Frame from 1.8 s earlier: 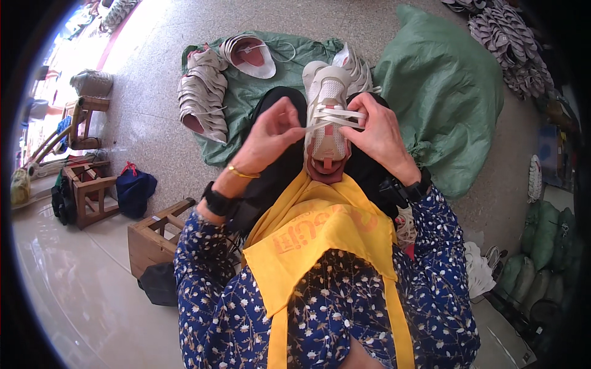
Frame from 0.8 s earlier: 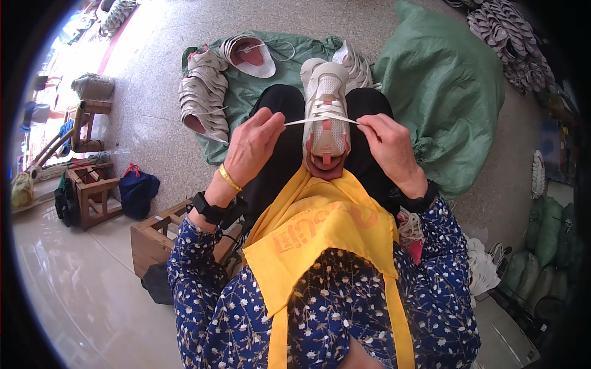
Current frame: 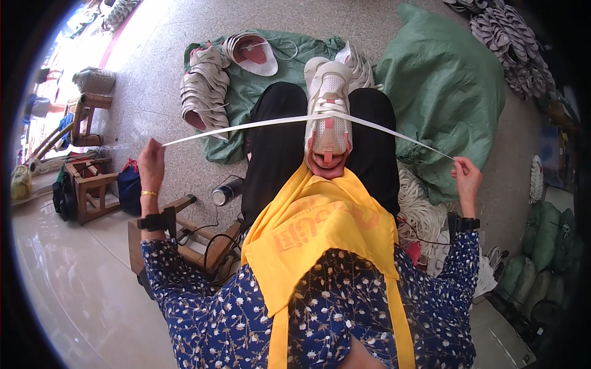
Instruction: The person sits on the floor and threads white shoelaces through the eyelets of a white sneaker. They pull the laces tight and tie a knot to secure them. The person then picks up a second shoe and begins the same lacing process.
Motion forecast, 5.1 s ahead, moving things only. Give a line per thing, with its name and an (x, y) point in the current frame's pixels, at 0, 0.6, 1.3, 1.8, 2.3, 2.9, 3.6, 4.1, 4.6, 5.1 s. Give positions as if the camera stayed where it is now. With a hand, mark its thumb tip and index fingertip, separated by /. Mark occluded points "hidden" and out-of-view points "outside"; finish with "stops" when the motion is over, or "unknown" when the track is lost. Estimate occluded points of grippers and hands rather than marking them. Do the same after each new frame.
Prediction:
left hand: (161, 145)/(157, 149) (146, 148)/(143, 148) (284, 147)/(279, 148) (300, 123)/(294, 123) (302, 118)/(298, 118) (305, 112)/(300, 114) (309, 120)/(304, 117) (315, 127)/(306, 117) (314, 123)/(309, 113) (313, 119)/(312, 110)
right hand: (456, 161)/(455, 157) (454, 163)/(454, 166) (366, 139)/(363, 137) (356, 116)/(354, 112) (350, 119)/(350, 115) (353, 120)/(355, 117) (347, 118)/(354, 116) (352, 129)/(354, 116) (356, 123)/(353, 115) (351, 121)/(349, 114)

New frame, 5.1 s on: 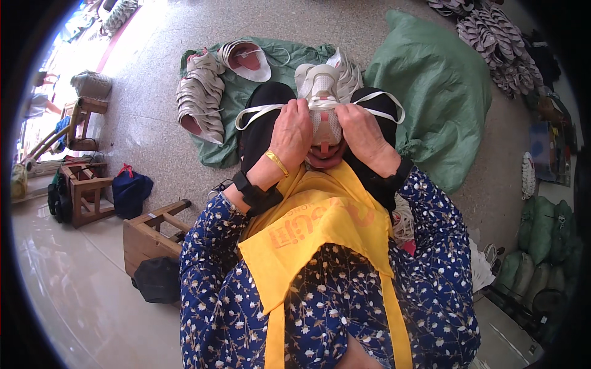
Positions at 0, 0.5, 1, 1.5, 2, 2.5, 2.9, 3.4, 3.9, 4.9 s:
white shoelace: (323, 104) (319, 101) (319, 102) (319, 102) (327, 103) (326, 104) (323, 114) stops
left hand: (305, 119)/(305, 110) (301, 116)/(300, 108) (304, 117)/(302, 111) (302, 115)/(300, 110) (317, 117)/(315, 113) (322, 116)/(318, 116) (184, 131)/(184, 133) (301, 108)/(295, 103) (309, 118)/(305, 114) (307, 125)/(299, 121)
right hand: (342, 120)/(340, 114) (335, 113)/(336, 109) (315, 124)/(315, 117) (309, 112)/(311, 110) (340, 97)/(343, 101) (337, 88)/(337, 95) (464, 145)/(464, 149) (372, 126)/(374, 119) (367, 124)/(372, 125) (353, 114)/(357, 110)

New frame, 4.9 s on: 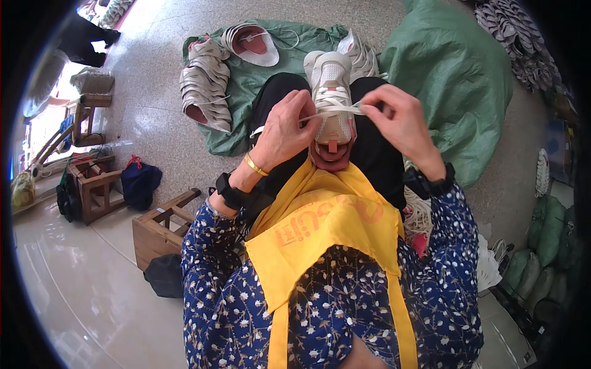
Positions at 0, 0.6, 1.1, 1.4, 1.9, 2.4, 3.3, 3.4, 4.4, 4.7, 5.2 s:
left hand: (316, 117)/(307, 113) (321, 122)/(310, 121) (320, 123)/(310, 122) (320, 123)/(310, 121) (313, 120)/(308, 117) (311, 122)/(300, 113) (242, 145)/(231, 140) (243, 145)/(232, 140) (294, 135)/(284, 133) (305, 128)/(295, 130) (307, 129)/(298, 132)
right hand: (367, 106)/(371, 102) (341, 99)/(343, 100) (341, 100)/(340, 94) (342, 104)/(343, 99) (347, 86)/(344, 82) (347, 107)/(350, 95) (345, 117)/(359, 104) (344, 117)/(357, 105) (354, 135)/(359, 136) (373, 115)/(377, 115) (338, 55)/(336, 49)

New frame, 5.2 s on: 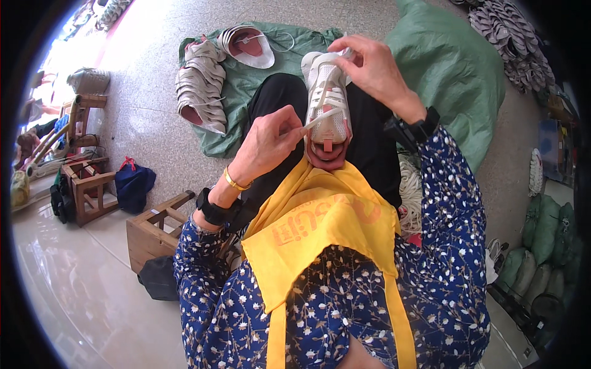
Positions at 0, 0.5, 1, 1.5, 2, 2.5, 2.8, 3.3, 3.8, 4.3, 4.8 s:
white shoelace: (325, 105) (325, 109) (324, 111) (327, 106) (335, 114) (339, 107) (329, 97) (329, 98) (329, 99) (328, 97) (328, 106)
left hand: (304, 130)/(295, 133) (304, 132)/(295, 136) (305, 137)/(296, 139) (303, 137)/(295, 141) (292, 127)/(285, 133) (324, 131)/(316, 133) (324, 130)/(317, 132) (317, 116)/(313, 113) (317, 115)/(313, 112) (319, 115)/(316, 108) (295, 107)/(291, 105)
right hand: (335, 57)/(334, 51) (329, 93)/(325, 87) (343, 105)/(343, 100) (334, 63)/(327, 56) (380, 108)/(390, 119) (373, 118)/(371, 112) (335, 127)/(334, 121) (344, 112)/(348, 113) (341, 116)/(345, 117) (332, 111)/(335, 112) (349, 108)/(351, 105)

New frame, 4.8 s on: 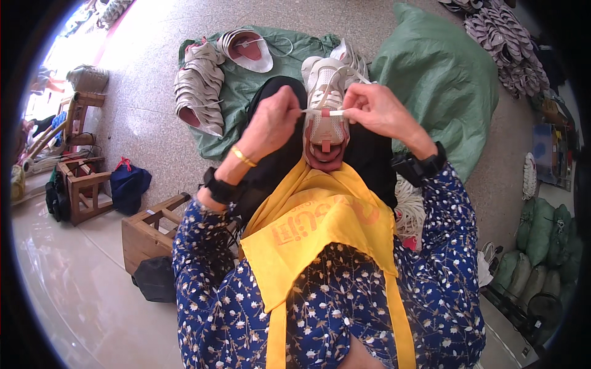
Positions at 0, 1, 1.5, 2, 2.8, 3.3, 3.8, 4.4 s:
left hand: (294, 109)/(290, 107) (244, 121)/(239, 114) (308, 119)/(303, 115) (328, 110)/(322, 101) (248, 92)/(236, 101) (323, 126)/(325, 122) (310, 123)/(307, 123) (311, 117)/(306, 119)
right hand: (347, 111)/(349, 108) (340, 108)/(340, 103) (366, 101)/(367, 100) (383, 117)/(382, 112) (367, 126)/(373, 121) (332, 127)/(337, 122) (336, 139)/(338, 132) (332, 149)/(335, 144)

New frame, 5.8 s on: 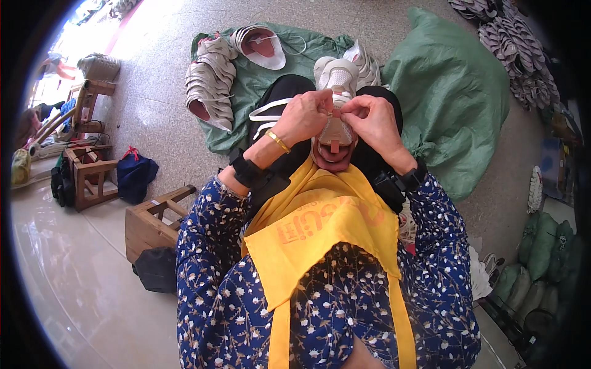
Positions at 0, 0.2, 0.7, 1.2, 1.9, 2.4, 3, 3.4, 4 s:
left hand: (322, 110)/(324, 108) (320, 109)/(324, 107) (328, 108)/(323, 107) (312, 109)/(308, 102) (313, 104)/(315, 97) (311, 118)/(308, 116) (281, 119)/(277, 117) (217, 118)/(213, 117) (170, 126)/(167, 126)
right hand: (344, 114)/(346, 109) (345, 114)/(345, 110) (344, 114)/(346, 108) (366, 111)/(369, 115) (490, 130)/(489, 128) (375, 125)/(375, 111) (394, 130)/(395, 127) (446, 143)/(444, 138) (463, 154)/(461, 154)

